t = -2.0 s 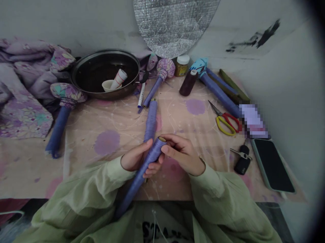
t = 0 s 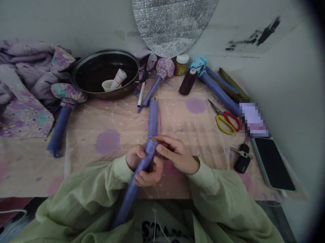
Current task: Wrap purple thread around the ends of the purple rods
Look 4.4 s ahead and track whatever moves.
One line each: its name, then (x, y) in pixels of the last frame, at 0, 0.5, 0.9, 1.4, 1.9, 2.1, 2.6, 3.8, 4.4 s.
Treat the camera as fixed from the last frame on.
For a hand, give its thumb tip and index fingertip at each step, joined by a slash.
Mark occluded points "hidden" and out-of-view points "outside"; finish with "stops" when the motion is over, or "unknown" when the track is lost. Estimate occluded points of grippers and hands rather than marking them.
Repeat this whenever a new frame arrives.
purple thread-wrapped rod: (135, 182) (147, 176) (144, 173) (142, 172) (139, 175) (139, 175) (141, 174) stops
left hand: (144, 154)/(155, 179) (163, 163)/(168, 157) (166, 155)/(160, 146) (160, 146)/(162, 138) (153, 134)/(160, 152) (155, 137)/(159, 152) (153, 138)/(159, 150) (154, 140)/(159, 141) (157, 144)/(157, 135)
right hand: (156, 148)/(150, 142) (164, 145)/(161, 141) (166, 137)/(163, 136) (167, 136)/(170, 141) (160, 143)/(164, 147) (160, 144)/(163, 148) (160, 144)/(163, 149) (166, 139)/(168, 144) (164, 137)/(167, 142)

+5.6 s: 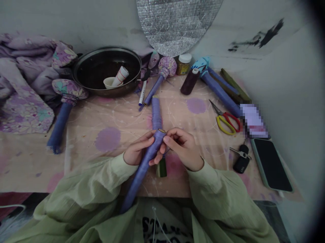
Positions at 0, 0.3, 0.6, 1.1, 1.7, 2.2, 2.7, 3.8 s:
purple thread-wrapped rod: (142, 171) (138, 173) (137, 176) (143, 171) (139, 171) (142, 168) (143, 167) (134, 177)
left hand: (157, 139)/(166, 134) (154, 138)/(164, 144) (158, 141)/(170, 163) (167, 154)/(161, 131) (159, 144)/(156, 128) (160, 145)/(154, 125) (161, 146)/(153, 125) (155, 141)/(165, 130)
right hand: (163, 138)/(166, 141) (163, 140)/(160, 133) (163, 146)/(158, 138) (168, 135)/(166, 135) (171, 134)/(172, 137) (168, 142)/(170, 145) (172, 139)/(172, 142) (171, 135)/(171, 139)

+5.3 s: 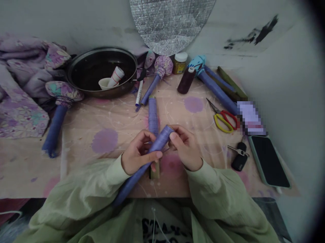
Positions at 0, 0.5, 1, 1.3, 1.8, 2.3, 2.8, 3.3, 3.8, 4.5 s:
purple thread-wrapped rod: (143, 167) (137, 171) (144, 165) (140, 167) (139, 165) (138, 165) (137, 166) (138, 164) (133, 170) (132, 172)
left hand: (163, 154)/(156, 141) (157, 145)/(157, 142) (156, 143)/(161, 144) (162, 151)/(158, 138) (159, 146)/(161, 142) (156, 142)/(161, 142) (161, 152)/(159, 142) (157, 146)/(159, 134) (154, 143)/(160, 136) (152, 144)/(159, 136)
right hand: (170, 133)/(166, 132) (173, 128)/(171, 133) (171, 132)/(173, 138) (168, 134)/(170, 139) stops

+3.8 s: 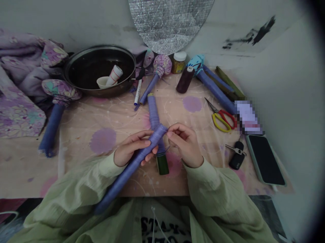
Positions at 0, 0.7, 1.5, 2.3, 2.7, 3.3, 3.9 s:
purple thread-wrapped rod: (131, 169) (130, 171) (131, 171) (133, 171) (134, 172) (131, 172) (137, 165)
left hand: (153, 142)/(158, 135) (151, 143)/(158, 135) (149, 139)/(160, 142) (154, 142)/(161, 143) (153, 140)/(162, 137) (150, 140)/(164, 137) (159, 153)/(162, 129)
right hand: (166, 132)/(168, 136) (166, 133)/(168, 137) (165, 134)/(168, 139) (166, 133)/(168, 138) (166, 132)/(168, 137) (164, 135)/(157, 128) (166, 130)/(164, 128)

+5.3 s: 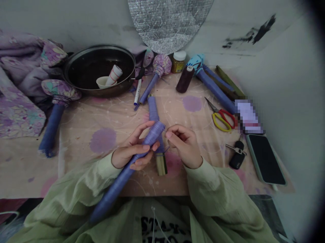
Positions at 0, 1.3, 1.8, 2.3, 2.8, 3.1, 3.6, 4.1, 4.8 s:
purple thread-wrapped rod: (127, 172) (147, 171) (145, 173) (138, 168) (134, 167) (134, 167) (126, 174) stops
right hand: (166, 132)/(166, 137) (171, 129)/(162, 127) (174, 128)/(166, 126) (168, 131)/(165, 126) (165, 131)/(167, 134) (165, 131)/(166, 136) (164, 132)/(164, 135) (163, 132)/(164, 137) (163, 135)/(160, 131)

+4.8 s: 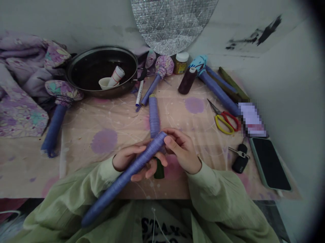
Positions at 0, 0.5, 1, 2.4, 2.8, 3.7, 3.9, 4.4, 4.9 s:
purple thread-wrapped rod: (125, 178) (134, 171) (128, 172) (124, 178) (138, 170) (133, 173) (132, 175) (125, 178) (126, 179)
left hand: (147, 146)/(165, 146) (156, 160)/(161, 130) (147, 154)/(156, 127) (143, 154)/(166, 151) (154, 159)/(159, 138) (150, 150)/(156, 139) (149, 149)/(158, 143) (145, 146)/(160, 147) (145, 146)/(162, 151)
right hand: (165, 138)/(162, 133) (167, 135)/(165, 133) (169, 135)/(170, 137) (166, 139)/(160, 136) (170, 136)/(165, 135) (170, 136)/(169, 140) stops

